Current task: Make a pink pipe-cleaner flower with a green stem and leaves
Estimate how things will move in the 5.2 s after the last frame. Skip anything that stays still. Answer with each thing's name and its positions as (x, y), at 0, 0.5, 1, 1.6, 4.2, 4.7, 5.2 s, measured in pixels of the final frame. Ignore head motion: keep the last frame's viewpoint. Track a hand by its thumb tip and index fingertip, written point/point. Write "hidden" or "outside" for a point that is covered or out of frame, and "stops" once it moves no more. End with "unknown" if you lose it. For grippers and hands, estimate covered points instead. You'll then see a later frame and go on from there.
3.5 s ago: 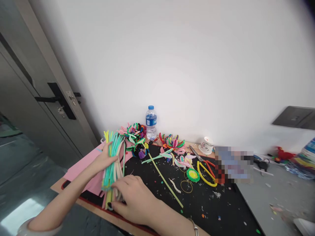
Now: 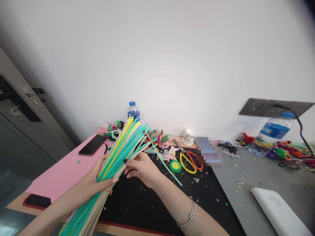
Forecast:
large multicolor pipe-cleaner bundle: (107, 177) (109, 176) (111, 178) (114, 177) hidden (43, 170) (69, 168)
small teal and yellow pipe-cleaner bunch: hidden hidden hidden hidden (144, 142) (177, 127) (168, 162)
left hand: (120, 173)/(117, 154) (118, 175)/(122, 159) (123, 176)/(125, 159) (124, 175)/(127, 154) unknown
right hand: (125, 163)/(127, 160) (133, 158)/(135, 158) (136, 159)/(139, 155) (137, 155)/(140, 154) (154, 130)/(152, 135) (188, 119)/(187, 122) (174, 135)/(174, 137)

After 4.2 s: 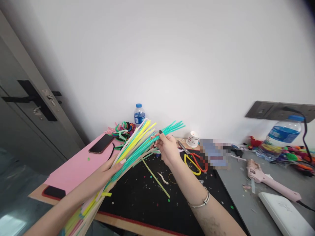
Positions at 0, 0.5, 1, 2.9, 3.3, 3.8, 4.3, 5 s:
large multicolor pipe-cleaner bundle: hidden (65, 163) (83, 163) (102, 141) stops
small teal and yellow pipe-cleaner bunch: (150, 142) (181, 128) (173, 162) (170, 169) (173, 173) (165, 168) (169, 175) (165, 176)
right hand: (160, 131)/(158, 135) (193, 121)/(192, 124) (179, 137)/(179, 139) (175, 143)/(175, 145) (176, 142)/(175, 144) (176, 146)/(179, 147) (181, 145)/(181, 153) (186, 144)/(182, 149)

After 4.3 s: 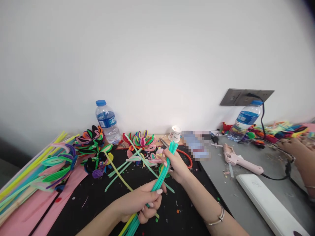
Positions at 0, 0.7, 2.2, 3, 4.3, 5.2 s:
small teal and yellow pipe-cleaner bunch: (154, 191) (149, 195) (140, 192) (139, 194) (139, 194) (141, 196)
left hand: (164, 190)/(165, 193) (160, 190)/(160, 194) (152, 169)/(158, 174) (152, 170)/(158, 175) (151, 169)/(157, 175) (153, 173)/(159, 179)
right hand: (164, 148)/(164, 157) (169, 145)/(165, 151) (155, 158)/(153, 156) (155, 158)/(155, 159) (153, 161)/(151, 162) (151, 161)/(153, 165)

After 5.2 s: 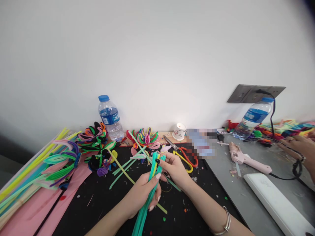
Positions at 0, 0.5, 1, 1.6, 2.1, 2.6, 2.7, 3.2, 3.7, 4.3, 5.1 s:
small teal and yellow pipe-cleaner bunch: (148, 195) (148, 196) (148, 194) (147, 194) (148, 195) (146, 196) (146, 197) (145, 201) (148, 207) (155, 197) (145, 206)
left hand: (160, 172)/(165, 178) (160, 172)/(166, 178) (159, 170)/(166, 175) (158, 168)/(164, 175) (158, 169)/(164, 178) (159, 170)/(161, 181) (159, 170)/(162, 181) (158, 171)/(162, 181) (166, 185)/(167, 194) (165, 187)/(160, 200) unknown
right hand: (158, 160)/(159, 164) (159, 159)/(160, 164) (160, 158)/(161, 163) (160, 157)/(160, 163) (161, 155)/(161, 161) (161, 156)/(161, 167) (161, 156)/(162, 168) (161, 157)/(162, 169) (160, 159)/(160, 170) (169, 139)/(168, 149) (139, 207)/(141, 208)

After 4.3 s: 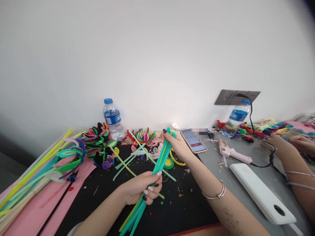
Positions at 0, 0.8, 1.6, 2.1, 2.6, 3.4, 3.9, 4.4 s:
small teal and yellow pipe-cleaner bunch: (154, 178) (146, 184) (146, 184) (145, 180) (146, 175) (155, 150) (154, 157) (146, 162)
right hand: (165, 132)/(164, 141) (142, 183)/(143, 187) (161, 191)/(144, 190) (142, 194)/(143, 165) (147, 185)/(141, 163) (155, 148)/(159, 156) (153, 161)/(158, 167) (157, 159)/(153, 163)

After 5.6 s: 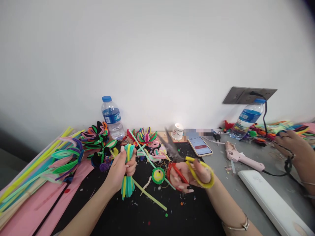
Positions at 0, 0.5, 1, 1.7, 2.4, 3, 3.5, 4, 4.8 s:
small teal and yellow pipe-cleaner bunch: (128, 172) (131, 175) (139, 174) (138, 172) (136, 171) (139, 173) (138, 171) (134, 184) (144, 199)
scissors with red and yellow handles: (183, 165) (177, 177) (175, 177) (170, 178) (167, 177) (167, 180) (176, 164) (182, 152) (183, 153)
left hand: (127, 146)/(137, 154) (135, 151)/(140, 161) (146, 164)/(141, 175) (141, 166)/(137, 177) (140, 165)/(135, 176) (143, 167)/(138, 178) (144, 164)/(139, 174) (148, 162)/(150, 162) (158, 183)/(157, 159)
right hand: (199, 157)/(184, 178) (188, 169)/(183, 194) (185, 168)/(182, 195) (177, 177)/(175, 194) (176, 175)/(173, 193) (174, 173)/(172, 198) (174, 159)/(176, 176) (183, 152)/(185, 153) (155, 176)/(155, 177)

